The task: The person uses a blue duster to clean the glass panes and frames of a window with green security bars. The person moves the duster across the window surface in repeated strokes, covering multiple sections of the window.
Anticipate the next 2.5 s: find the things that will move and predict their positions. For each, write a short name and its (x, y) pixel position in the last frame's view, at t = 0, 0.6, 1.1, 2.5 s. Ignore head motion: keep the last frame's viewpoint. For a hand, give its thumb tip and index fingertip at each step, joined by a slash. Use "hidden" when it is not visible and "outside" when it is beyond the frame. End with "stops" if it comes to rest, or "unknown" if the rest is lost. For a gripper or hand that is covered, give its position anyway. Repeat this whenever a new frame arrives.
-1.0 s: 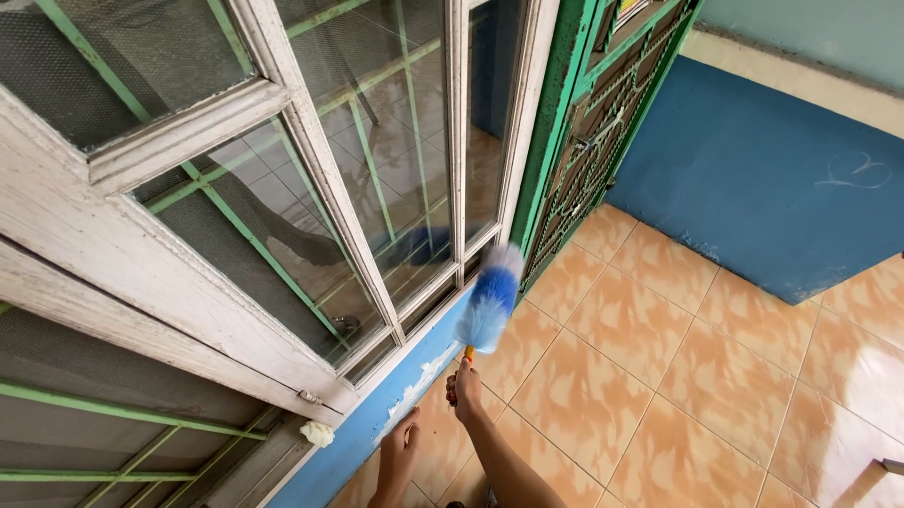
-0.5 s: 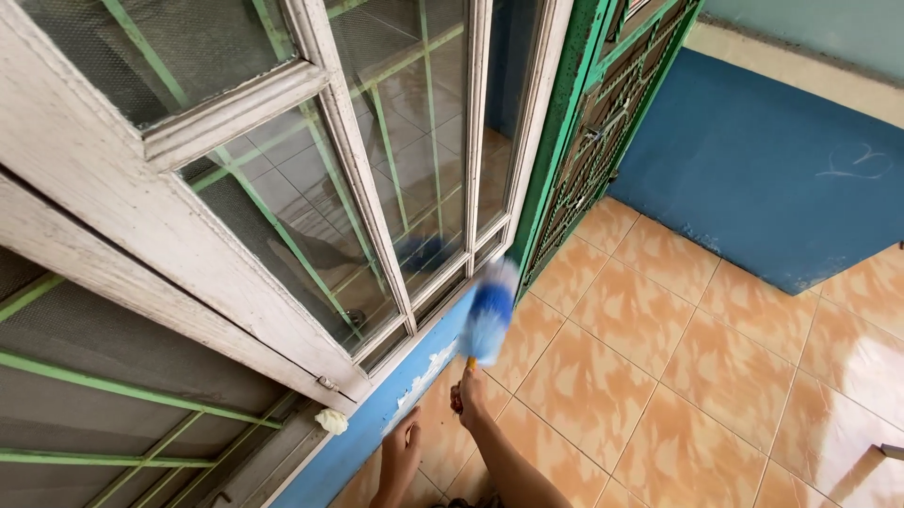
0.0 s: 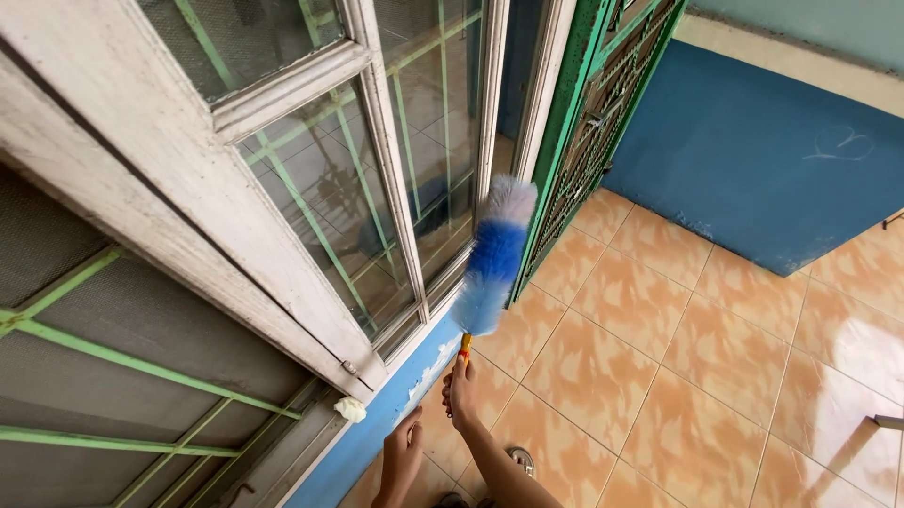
blue feather duster: (493, 261) (463, 286) (461, 336) (455, 360)
left hand: (418, 422)/(421, 405) (397, 449)/(398, 428) (408, 469)/(410, 446) outside/(402, 507)
right hand: (462, 355)/(453, 371) (432, 383)/(422, 396) (438, 414)/(433, 433) (439, 434)/(433, 459)

